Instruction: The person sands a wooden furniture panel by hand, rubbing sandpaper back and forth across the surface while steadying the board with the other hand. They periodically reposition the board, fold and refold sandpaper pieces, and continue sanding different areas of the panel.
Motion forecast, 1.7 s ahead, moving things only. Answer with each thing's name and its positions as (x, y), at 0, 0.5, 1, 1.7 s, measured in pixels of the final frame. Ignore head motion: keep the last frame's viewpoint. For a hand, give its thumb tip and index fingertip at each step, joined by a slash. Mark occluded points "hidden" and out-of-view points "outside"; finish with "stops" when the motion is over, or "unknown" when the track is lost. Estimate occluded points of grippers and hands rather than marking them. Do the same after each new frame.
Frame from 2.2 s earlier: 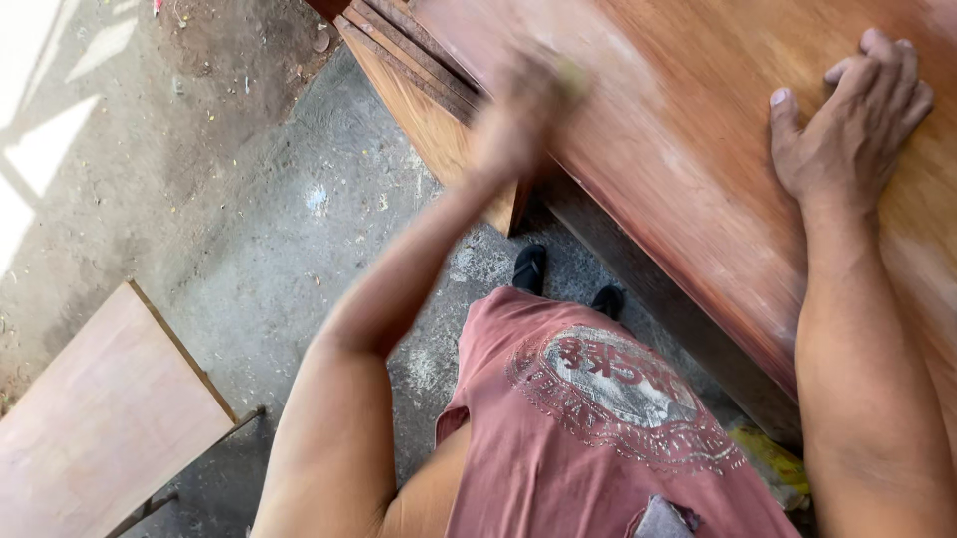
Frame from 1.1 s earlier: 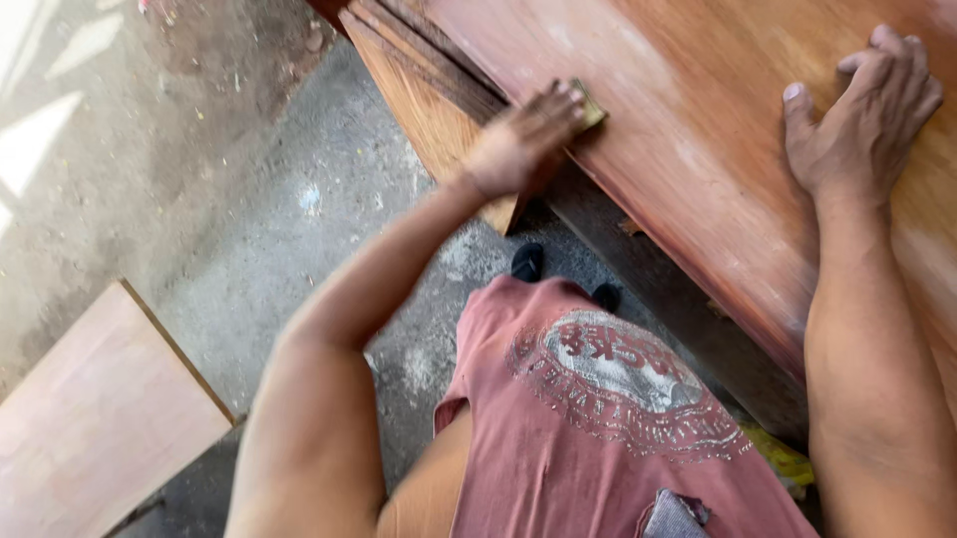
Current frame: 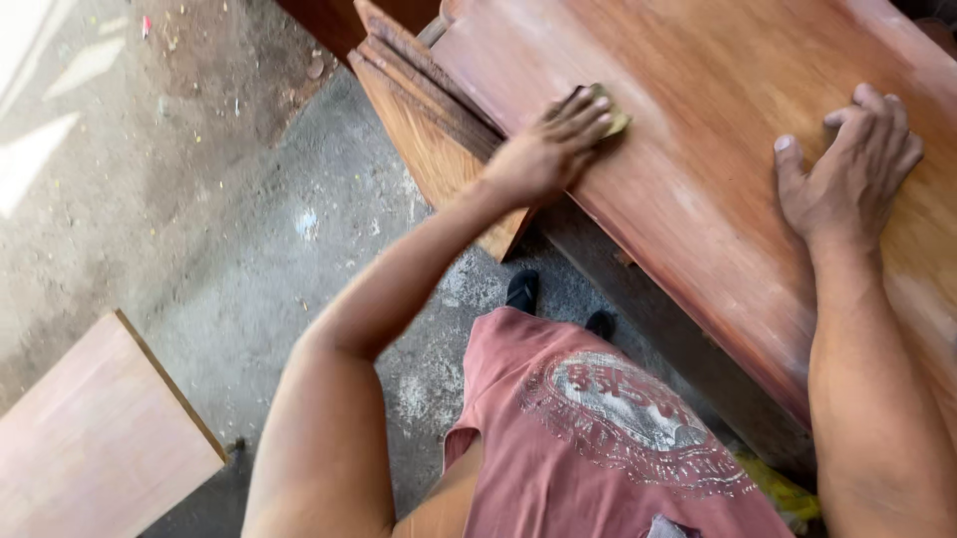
folded yellow sandpaper with dark grit: (612, 120) hidden hidden (740, 314)
left hand: (546, 80)/(561, 48) (522, 94)/(546, 48) (588, 101)/(603, 59) (716, 319)/(750, 293)
right hand: (800, 162)/(835, 141) (801, 165)/(835, 144) (796, 163)/(836, 137) (794, 144)/(831, 121)

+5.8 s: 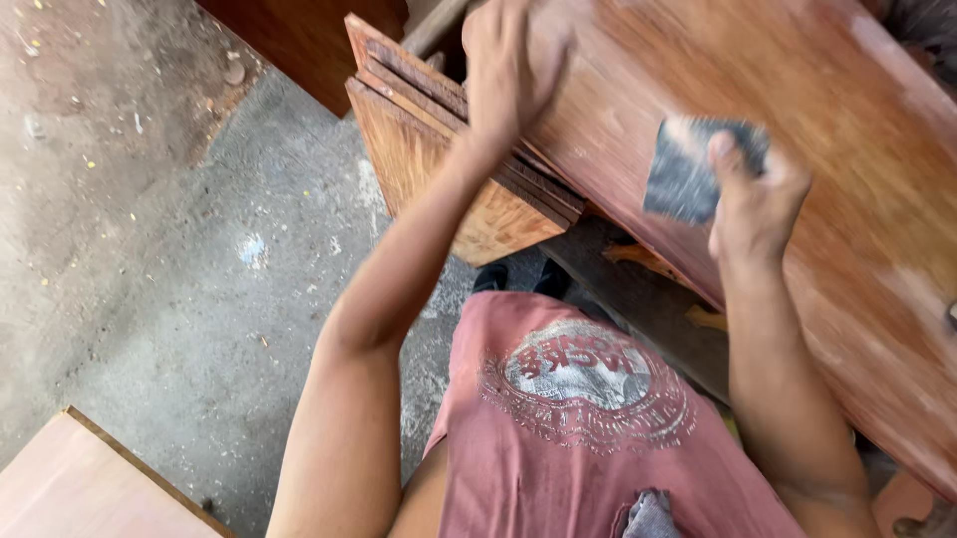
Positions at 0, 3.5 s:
folded yellow sandpaper with dark grit: (700, 169) (633, 30)
left hand: (572, 31)/outside outside
right hand: (719, 151)/(711, 151) (586, 46)/(575, 9)

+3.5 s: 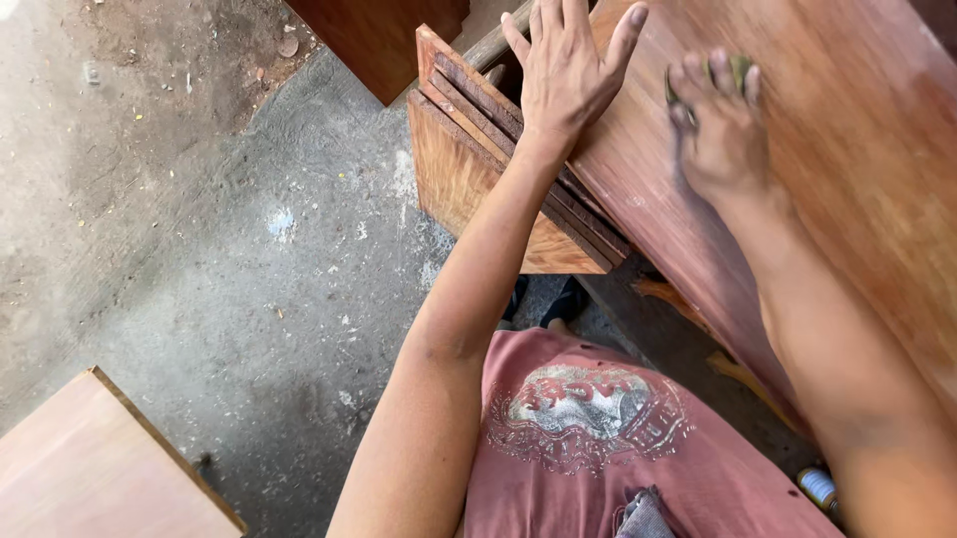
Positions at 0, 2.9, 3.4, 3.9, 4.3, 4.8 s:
folded yellow sandpaper with dark grit: (718, 78) (725, 183) (794, 262) (760, 207) (948, 486) (923, 524)
right hand: (663, 87)/(659, 46) (663, 175)/(667, 148) (740, 268)/(744, 245) (727, 207)/(728, 194) (887, 448)/(921, 417) (858, 482)/(869, 455)

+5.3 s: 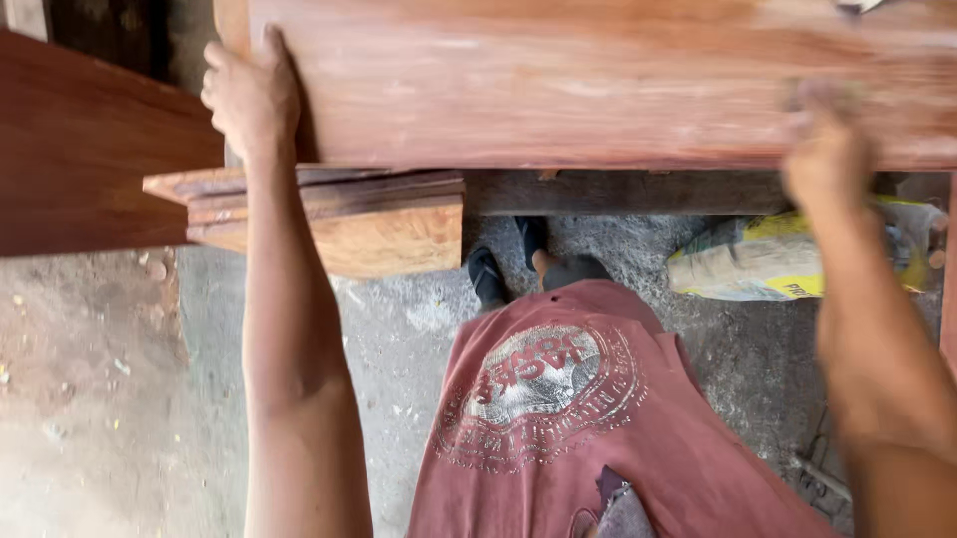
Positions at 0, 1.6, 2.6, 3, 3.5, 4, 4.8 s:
folded yellow sandpaper with dark grit: (822, 96) (797, 142) (859, 173) (926, 152) (770, 129) (756, 99) (690, 26)
pale folded sandpaper piece: (858, 6) hidden outside outside (495, 8) stops
left hand: (272, 22)/(218, 52) (253, 13)/(208, 52) outside outside (502, 30)/outside (507, 25)/outside (510, 24)/outside
right hand: (751, 118)/(732, 69) (750, 162)/(738, 153) (832, 199)/(854, 165) (903, 164)/(912, 148) (717, 161)/(734, 122) (730, 135)/(723, 99) (654, 55)/(674, 16)

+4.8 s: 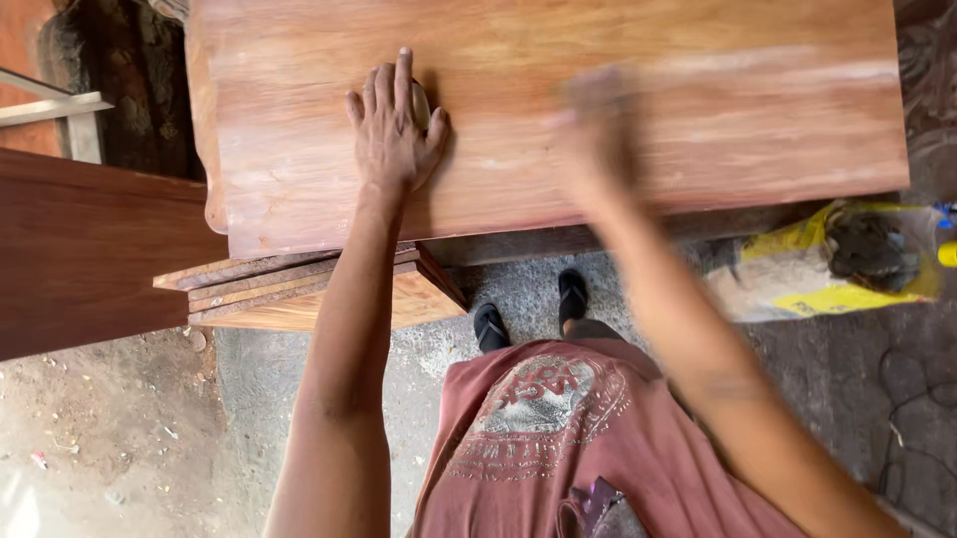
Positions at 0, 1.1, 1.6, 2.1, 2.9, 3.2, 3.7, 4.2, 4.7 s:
folded yellow sandpaper with dark grit: (598, 90) (571, 61) (567, 65) (563, 49) (566, 79) (567, 90) (559, 77) (569, 53) (525, 56)
left hand: (440, 112)/(400, 50) (441, 93)/(401, 40) (441, 93)/(403, 39) (441, 89)/(402, 36) (444, 94)/(408, 44) (441, 96)/(406, 47) (439, 112)/(408, 62) stops
right hand: (570, 118)/(584, 83) (582, 86)/(578, 63) (584, 76)/(596, 47) (574, 69)/(582, 40) (759, 48)/(766, 37) (590, 98)/(584, 74) (578, 89)/(571, 61) (587, 53)/(580, 22) (553, 59)/(545, 27)

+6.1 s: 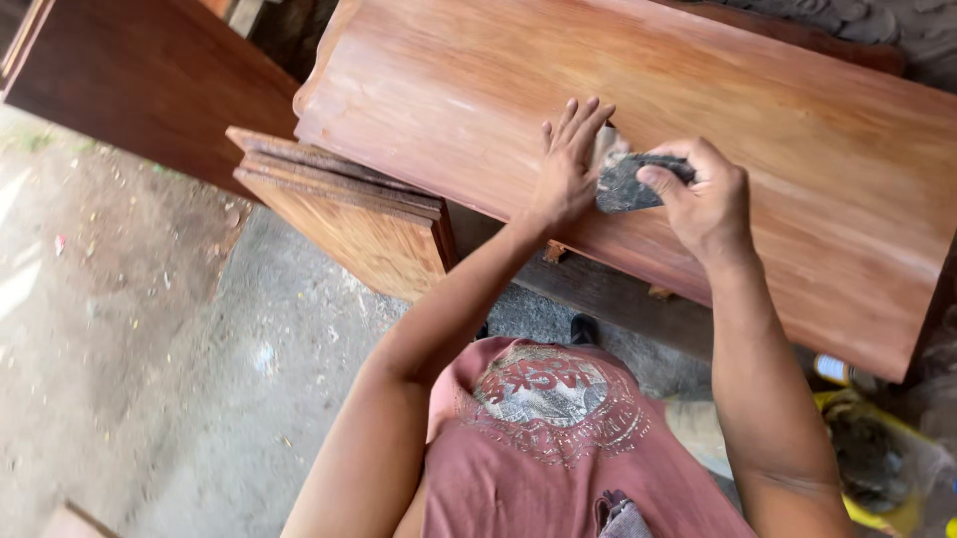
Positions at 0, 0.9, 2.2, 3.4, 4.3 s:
folded yellow sandpaper with dark grit: (640, 181) (428, 155) (585, 126) (523, 86) (490, 79)
pale folded sandpaper piece: (609, 145) (573, 130) (620, 69) (623, 72) (625, 77)
left hand: (599, 149)/(596, 104) (434, 152)/(433, 147) (553, 132)/(565, 101) (523, 107)/(527, 101) (508, 108)/(504, 82)
right hand: (647, 166)/(659, 157) (551, 170)/(545, 131) (599, 76)/(610, 38) (608, 76)/(613, 40) (614, 78)/(615, 44)

